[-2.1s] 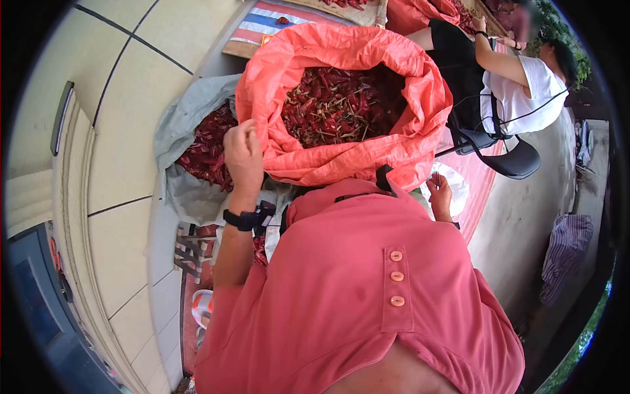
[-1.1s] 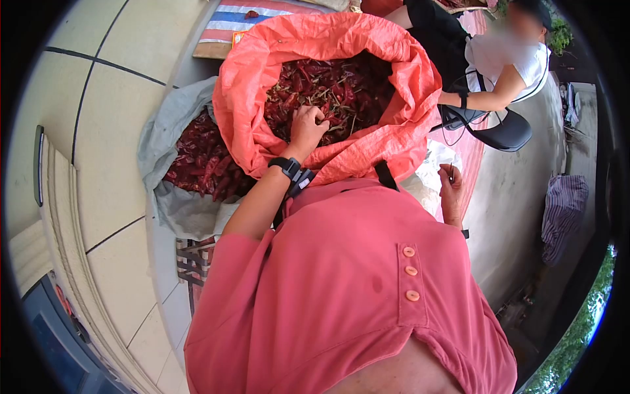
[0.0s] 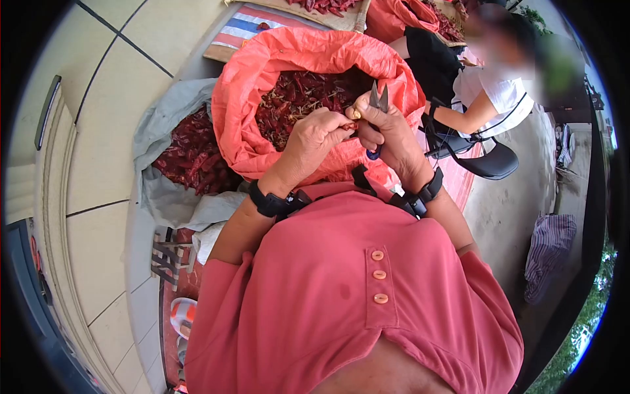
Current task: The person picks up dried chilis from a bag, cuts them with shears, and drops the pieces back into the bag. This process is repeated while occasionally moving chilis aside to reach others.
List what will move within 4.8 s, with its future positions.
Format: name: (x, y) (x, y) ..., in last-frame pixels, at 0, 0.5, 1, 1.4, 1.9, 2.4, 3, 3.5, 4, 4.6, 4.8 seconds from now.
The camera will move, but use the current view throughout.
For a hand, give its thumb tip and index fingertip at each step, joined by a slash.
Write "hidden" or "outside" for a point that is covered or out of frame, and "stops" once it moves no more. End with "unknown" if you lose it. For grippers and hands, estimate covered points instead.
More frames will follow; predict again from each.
small thread shears: (377, 110) (425, 150) (416, 194) (415, 215) (431, 215) (375, 101) (374, 101) (358, 117) (403, 127) (419, 188) (413, 194)
dried red chili: (349, 124) (232, 146) hidden hidden hidden hidden hidden hidden hidden hidden hidden
dried red chili: hidden hidden hidden hidden hidden (313, 94) (330, 110) (334, 125) (202, 143) hidden hidden
left hand: (347, 131)/(344, 122) (242, 151)/(231, 134) (199, 142)/(190, 130) (306, 126)/(316, 122) (300, 98)/(301, 95) (289, 85)/(300, 85) (340, 111)/(334, 110) (332, 126)/(334, 129) (200, 143)/(200, 136) (285, 124)/(279, 118) (289, 123)/(280, 121)
right hand: (361, 105)/(359, 109) (412, 147)/(412, 148) (409, 197)/(409, 194) (406, 216)/(407, 213) (422, 213)/(422, 210) (350, 106)/(348, 93) (347, 100)/(347, 98) (359, 101)/(349, 107) (389, 118)/(384, 122) (408, 187)/(412, 185) (404, 194)/(408, 191)

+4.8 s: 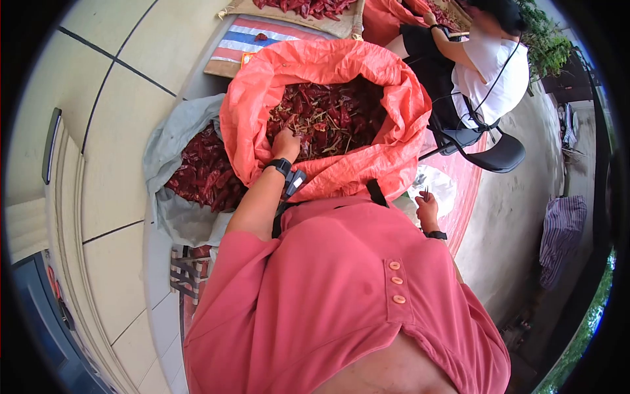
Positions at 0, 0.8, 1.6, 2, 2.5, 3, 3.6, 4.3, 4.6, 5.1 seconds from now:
small thread shears: (425, 195) (371, 126) (422, 140) (435, 180) (428, 191) (445, 171) (364, 116) (343, 135) (357, 118) (346, 122)
dried red chili: hidden (338, 129) (295, 161) (197, 177) hidden hidden hidden hidden hidden hidden
dried red chili: hidden hidden hidden hidden hidden (313, 137) (344, 105) (326, 129) (336, 130) (321, 132)
left hand: (299, 136)/(290, 134) (345, 133)/(339, 130) (304, 161)/(301, 149) (198, 181)/(186, 168) (330, 150)/(327, 138) (312, 133)/(306, 132) (333, 139)/(330, 122) (348, 134)/(350, 140) (339, 137)/(340, 140) (321, 139)/(329, 136)
right hand: (416, 196)/(420, 192) (349, 129)/(349, 122) (406, 141)/(404, 138) (424, 183)/(426, 179) (421, 193)/(420, 188) (436, 172)/(435, 166) (345, 118)/(347, 119) (350, 132)/(343, 126) (343, 118)/(343, 123) (330, 121)/(328, 125)

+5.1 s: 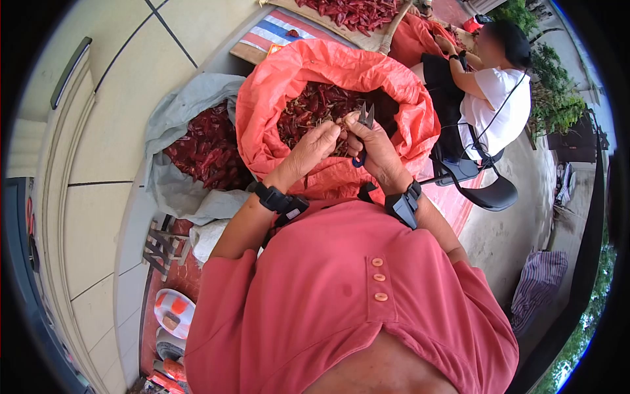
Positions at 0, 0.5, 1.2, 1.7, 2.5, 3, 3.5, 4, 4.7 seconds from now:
small thread shears: (365, 122) (337, 139) (369, 126) (369, 126) (418, 207) (421, 219) (390, 122) (377, 118) (369, 119)
dried red chili: hidden hidden hidden hidden hidden hidden (347, 114) (346, 116) (349, 130)
left hand: (338, 132)/(344, 133) (336, 129)/(335, 133) (346, 128)/(340, 134) (340, 131)/(335, 137) (273, 128)/(277, 117) (295, 120)/(299, 110) (340, 122)/(352, 112) (351, 125)/(353, 102) (354, 136)/(356, 140)
right hand: (351, 118)/(347, 121) (342, 131)/(340, 128) (358, 118)/(358, 122) (355, 121)/(353, 126) (410, 205)/(411, 204) (414, 217)/(414, 214) (369, 125)/(368, 117) (359, 118)/(360, 116) (352, 123)/(356, 123)

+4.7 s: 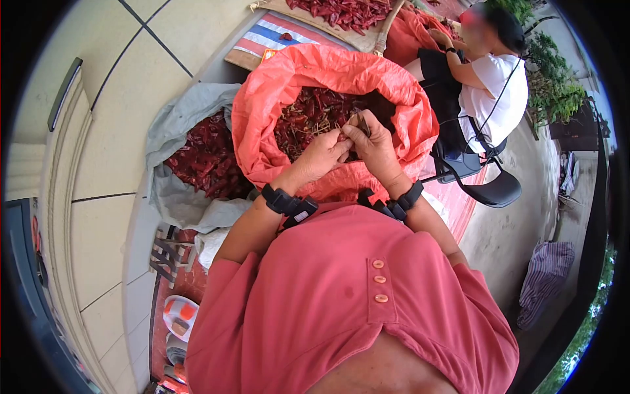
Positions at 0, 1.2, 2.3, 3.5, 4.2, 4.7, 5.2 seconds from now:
small thread shears: (362, 125) (423, 200) (433, 174) (412, 170) (422, 183) (403, 162) (404, 173)
left hand: (348, 143)/(351, 146) (287, 139)/(289, 132) (343, 134)/(343, 126) (298, 128)/(301, 120) (307, 123)/(304, 121) (303, 120)/(301, 114) (235, 140)/(231, 130)
right hand: (346, 130)/(350, 130) (413, 200)/(415, 197) (420, 175)/(420, 168) (402, 167)/(400, 164) (411, 181)/(409, 178) (393, 163)/(389, 159) (394, 173)/(391, 170)

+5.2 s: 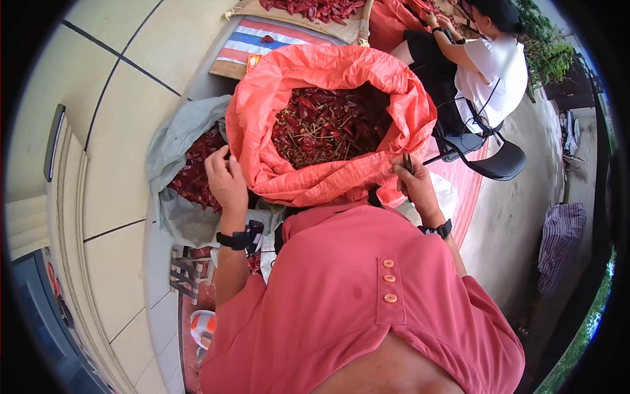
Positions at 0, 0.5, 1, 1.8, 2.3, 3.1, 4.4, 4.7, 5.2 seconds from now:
small thread shears: (408, 165) (430, 193) (419, 177) (370, 147) (378, 156) (367, 154) (424, 192) (423, 213) (437, 191)
dried red chili: hidden hidden (330, 124) (328, 153) (334, 151) (340, 161) hidden hidden hidden
left hand: (233, 158)/(227, 149) (350, 133)/(353, 127) (321, 115)/(334, 115) (311, 149)/(320, 146) (323, 152)/(330, 142) (339, 161)/(344, 159) (337, 141)/(343, 133) (364, 138)/(373, 132) (349, 139)/(345, 127)
right hand: (397, 166)/(393, 164) (421, 192)/(418, 188) (410, 177)/(406, 174) (350, 157)/(343, 137) (358, 158)/(359, 151) (348, 159)/(349, 145) (417, 192)/(418, 192) (415, 213)/(416, 210) (428, 191)/(427, 187)

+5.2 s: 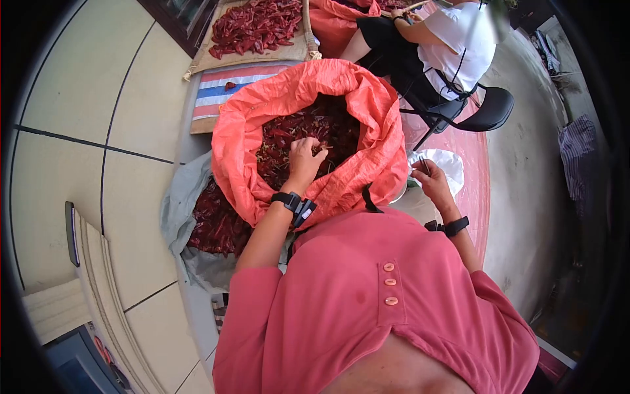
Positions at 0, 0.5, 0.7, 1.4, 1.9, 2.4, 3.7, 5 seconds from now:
small thread shears: (424, 167) (346, 138) (350, 135) (421, 137) (417, 175) (437, 184) (345, 141) (340, 145)
dried red chili: (318, 148) (319, 151) (325, 148) (248, 200) hidden hidden hidden hidden
dried red chili: hidden hidden hidden hidden hidden hidden (326, 154) (316, 164)
left hand: (323, 152)/(315, 142) (327, 150)/(325, 143) (331, 151)/(328, 152) (255, 202)/(243, 192) (268, 186)/(267, 179) (314, 162)/(308, 154) (325, 150)/(332, 143) (312, 158)/(315, 158)
right hand: (414, 171)/(414, 167) (330, 145)/(328, 141) (332, 141)/(333, 141) (410, 136)/(409, 139) (410, 182)/(411, 179) (427, 186)/(427, 184) (332, 148)/(326, 144) (322, 152)/(322, 151)

